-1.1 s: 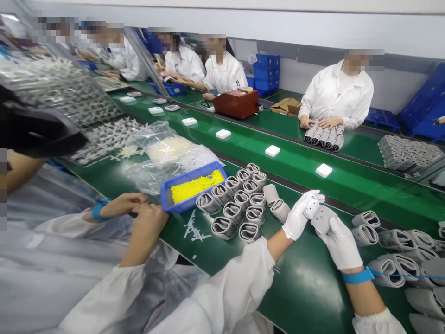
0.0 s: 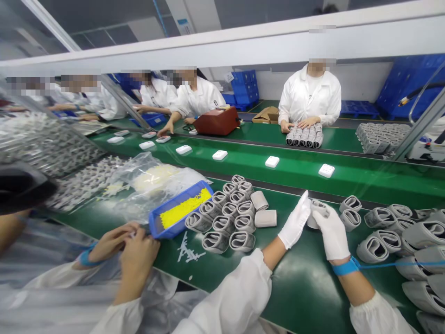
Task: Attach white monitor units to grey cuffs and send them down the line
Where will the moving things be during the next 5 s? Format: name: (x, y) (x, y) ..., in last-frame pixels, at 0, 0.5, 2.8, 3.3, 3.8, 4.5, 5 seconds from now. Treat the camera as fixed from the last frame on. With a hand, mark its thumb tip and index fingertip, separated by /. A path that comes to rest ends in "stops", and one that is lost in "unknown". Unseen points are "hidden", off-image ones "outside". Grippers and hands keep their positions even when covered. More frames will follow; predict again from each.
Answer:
white monitor unit: (309, 208) (308, 217) (309, 228) (310, 224) (310, 219) (313, 187) (314, 168)
grey rolled cuff: (318, 212) (318, 215) (314, 220) (310, 213) (305, 205) (305, 175) (313, 177)
white monitor unit: (220, 155) (220, 155) (220, 155) (220, 155) (220, 155) (220, 155) (264, 154)
left hand: (310, 207)/(310, 192) (153, 234)/(187, 227) unknown

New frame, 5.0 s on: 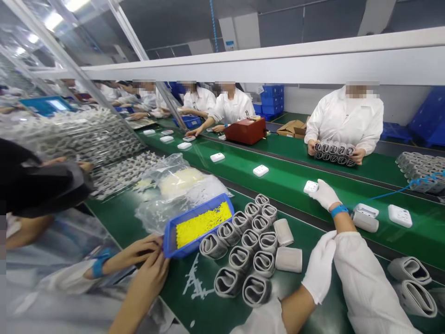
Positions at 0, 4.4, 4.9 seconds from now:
white monitor unit: (311, 187) (332, 246) (370, 293)
grey rolled cuff: (289, 259) hidden (358, 257)
left hand: (292, 249)/(296, 234) (181, 267)/(174, 276) (312, 239)/(320, 234)

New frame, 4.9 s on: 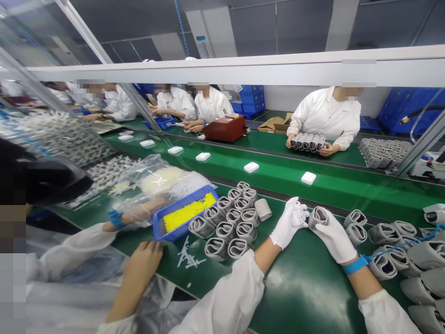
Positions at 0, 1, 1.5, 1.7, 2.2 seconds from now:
left hand: (279, 206)/(287, 203) (163, 232)/(151, 247) (301, 214)/(304, 203) (301, 219)/(303, 206) (304, 214)/(307, 206)

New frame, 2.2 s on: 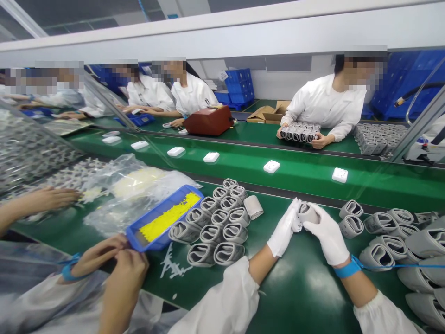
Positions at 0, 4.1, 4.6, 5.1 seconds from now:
white monitor unit: (298, 217) hidden (308, 219) (308, 219)
grey rolled cuff: (307, 214) hidden (281, 242) (281, 242)
white monitor unit: (271, 166) hidden (270, 213) (293, 214)
left hand: (298, 209)/(300, 200) (306, 215)/(309, 201) (294, 200)/(297, 191) (157, 195)/(166, 201)

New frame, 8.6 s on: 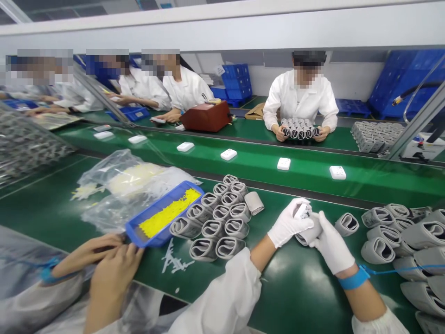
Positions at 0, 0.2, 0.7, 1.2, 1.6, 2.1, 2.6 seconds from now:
white monitor unit: (302, 212) (297, 207) (297, 210) (300, 214) (304, 217) (308, 216) (304, 224)
grey rolled cuff: (309, 230) (306, 226) (307, 225) (308, 226) (309, 230) (319, 219) (314, 223)
left hand: (315, 224)/(308, 204) (302, 210)/(301, 197) (285, 208)/(300, 192) (293, 211)/(308, 198) (305, 217)/(315, 207) (308, 219)/(309, 200) (231, 232)/(233, 271)
right hand: (316, 213)/(305, 213) (311, 218)/(303, 210) (312, 214)/(304, 210) (312, 217)/(306, 212) (310, 218)/(307, 214) (310, 216)/(319, 205) (305, 227)/(300, 214)

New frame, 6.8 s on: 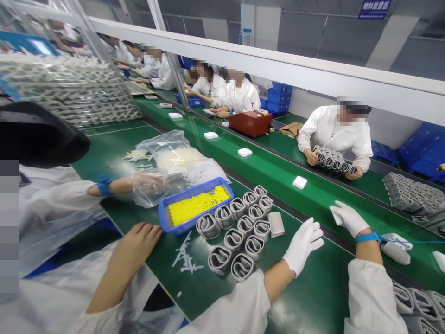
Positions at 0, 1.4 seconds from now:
white monitor unit: (338, 217) (310, 238)
white monitor unit: (300, 182) (318, 197)
right hand: (329, 206)/(332, 203) (314, 197)/(328, 190)

